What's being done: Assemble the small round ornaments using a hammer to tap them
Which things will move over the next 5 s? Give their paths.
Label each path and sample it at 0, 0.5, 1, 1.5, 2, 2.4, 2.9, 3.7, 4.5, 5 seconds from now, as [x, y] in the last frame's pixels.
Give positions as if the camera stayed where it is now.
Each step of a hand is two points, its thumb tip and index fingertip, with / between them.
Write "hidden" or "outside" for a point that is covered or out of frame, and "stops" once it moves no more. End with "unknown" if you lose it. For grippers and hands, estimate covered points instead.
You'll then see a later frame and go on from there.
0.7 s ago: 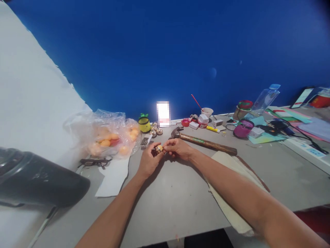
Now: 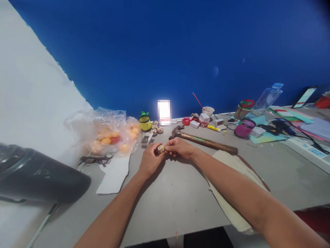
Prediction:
small round gold and orange ornament: [160, 149] [161, 149] [159, 150] [159, 149] [161, 148] [162, 148] [161, 148] [159, 147] [152, 147] [153, 147]
claw hammer with wooden handle: [202, 141] [202, 141] [202, 141] [202, 141] [202, 141] [202, 141] [202, 141] [201, 141] [188, 134] [188, 136]
right hand: [162, 150]/[166, 152] [163, 150]/[167, 152] [163, 150]/[164, 152] [164, 148]/[164, 150] [162, 146]/[166, 147] [162, 146]/[166, 147] [163, 150]/[165, 148] [180, 138]/[184, 134] [170, 137]/[167, 135] [171, 134]/[169, 130]

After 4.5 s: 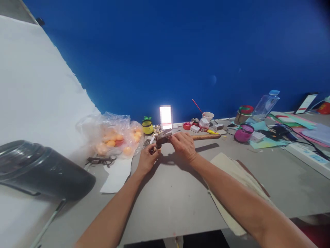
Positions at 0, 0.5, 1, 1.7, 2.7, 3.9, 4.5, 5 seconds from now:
small round gold and orange ornament: [153, 149] [155, 150] [154, 149] [153, 149] [156, 147] [162, 154] stops
claw hammer with wooden handle: [187, 138] [187, 140] [187, 137] [185, 140] [197, 141] stops
left hand: [160, 151]/[160, 147] [162, 151]/[161, 147] [160, 152]/[157, 145] [160, 152]/[158, 147] [161, 150]/[157, 143] [165, 157]/[164, 152] stops
right hand: [170, 141]/[168, 138] [171, 138]/[170, 134] [171, 137]/[171, 135] [170, 139]/[169, 136] [179, 138]/[176, 133] [152, 136]/[151, 137] [148, 145]/[146, 141] [146, 143]/[145, 141]

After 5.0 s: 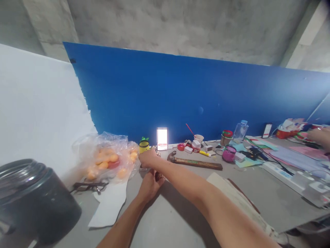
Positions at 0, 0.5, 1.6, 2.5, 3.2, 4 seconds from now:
left hand: [162, 177]/[161, 173] [160, 169]/[157, 170] [167, 176]/[167, 175] [167, 176]/[164, 170] [167, 181]/[166, 177] [165, 181]/[164, 180]
right hand: [144, 164]/[141, 162] [161, 165]/[160, 168] [166, 171]/[167, 172] [165, 172]/[167, 173] [162, 178]/[165, 179] [163, 178]/[165, 181]

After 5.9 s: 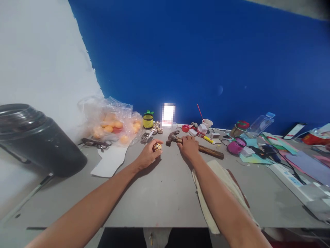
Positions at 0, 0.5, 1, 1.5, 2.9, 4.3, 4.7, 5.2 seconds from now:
claw hammer with wooden handle: [193, 146] [192, 144] [186, 141] [185, 143] [183, 141] [189, 152] stops
left hand: [163, 152]/[163, 144] [160, 149]/[159, 141] [159, 150]/[158, 144] [160, 150]/[155, 145] unknown
right hand: [178, 144]/[182, 141] [179, 140]/[181, 137] [172, 138]/[172, 135] [171, 139]/[171, 138] [171, 138]/[172, 137] [170, 149]/[172, 148] stops

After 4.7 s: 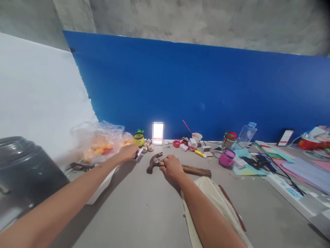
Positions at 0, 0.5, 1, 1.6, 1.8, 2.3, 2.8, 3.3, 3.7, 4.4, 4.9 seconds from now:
small round gold and orange ornament: hidden hidden [145, 169] [144, 168] [144, 163] [146, 161] [147, 163] [147, 161] [146, 160] [147, 161] [149, 162]
left hand: [135, 157]/[134, 156] [137, 150]/[136, 150] [152, 160]/[148, 164] [147, 159]/[149, 165] [149, 165]/[149, 160] [150, 165]/[151, 159] [150, 168]/[150, 160] [151, 164]/[148, 158] [147, 160]/[148, 156] [149, 164]/[150, 156] [152, 167]/[151, 158]
right hand: [161, 167]/[163, 165] [161, 167]/[163, 165] [150, 167]/[150, 165] [152, 162]/[153, 164] [155, 158]/[156, 160] [153, 162]/[154, 161] [153, 163]/[155, 161] [156, 158]/[157, 158] stops

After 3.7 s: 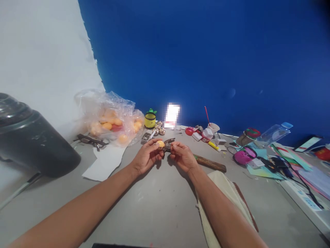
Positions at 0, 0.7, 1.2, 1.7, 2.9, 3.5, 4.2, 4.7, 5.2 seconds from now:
small round gold and orange ornament: [160, 144] [161, 145] [163, 147] [160, 148] [161, 152] stops
left hand: [162, 144]/[162, 140] [165, 150]/[164, 140] [167, 153]/[165, 143] [164, 153]/[164, 145] [167, 156]/[168, 149] [165, 157]/[166, 154] [162, 157]/[165, 155] [163, 158]/[164, 157] [164, 156]/[163, 156]
right hand: [172, 146]/[172, 146] [172, 146]/[173, 146] [171, 147]/[172, 146] [170, 149]/[171, 149] [165, 154]/[167, 154] [163, 156]/[164, 157] stops

